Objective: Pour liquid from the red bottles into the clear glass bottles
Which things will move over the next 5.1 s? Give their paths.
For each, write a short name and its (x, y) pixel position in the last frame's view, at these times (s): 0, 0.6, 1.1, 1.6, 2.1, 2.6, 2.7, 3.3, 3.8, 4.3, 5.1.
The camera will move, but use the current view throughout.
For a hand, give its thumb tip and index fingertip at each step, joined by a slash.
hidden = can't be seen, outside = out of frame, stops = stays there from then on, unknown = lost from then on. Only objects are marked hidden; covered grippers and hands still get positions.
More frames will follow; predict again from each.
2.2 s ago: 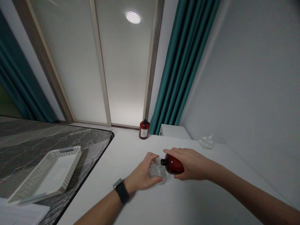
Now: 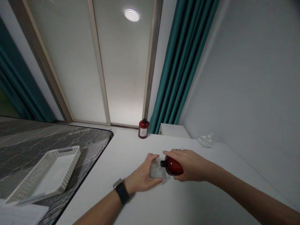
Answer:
left hand: (161, 181)/(160, 157) (161, 181)/(161, 157) (161, 182)/(161, 157) (161, 182)/(161, 157) (161, 183)/(161, 157) (162, 183)/(162, 157) (162, 183)/(162, 157) (162, 183)/(162, 158) (161, 183)/(162, 158) (161, 183)/(162, 160) (160, 183)/(163, 163)

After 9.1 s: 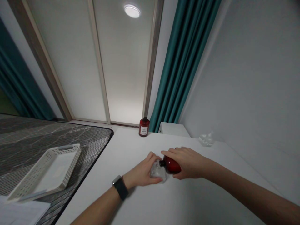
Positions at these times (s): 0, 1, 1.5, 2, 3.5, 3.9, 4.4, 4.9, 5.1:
left hand: (161, 181)/(164, 162) (157, 172)/(162, 161) (160, 173)/(162, 162) stops

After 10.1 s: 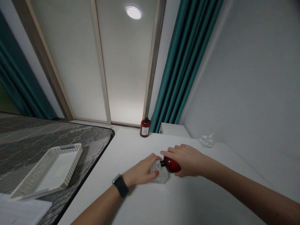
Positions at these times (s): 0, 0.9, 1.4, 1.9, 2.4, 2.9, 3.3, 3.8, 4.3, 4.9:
dark red bottle with black neck: (172, 163) (173, 163) (173, 163) (172, 163) (173, 164) (179, 157) (176, 152) (165, 142) (165, 143) (160, 143)
left hand: (158, 174)/(164, 163) (160, 174)/(164, 162) (160, 174)/(164, 162) (159, 174)/(164, 162) (160, 175)/(163, 162) (158, 183)/(160, 164) (157, 183)/(159, 165) (156, 183)/(157, 166) stops
right hand: (176, 173)/(162, 154) (176, 171)/(162, 155) (176, 170)/(161, 155) (176, 170)/(161, 155) (176, 174)/(162, 154) (175, 162)/(174, 141) (176, 147)/(176, 136) (165, 143)/(169, 132) (168, 142)/(170, 132) (163, 142)/(164, 131)

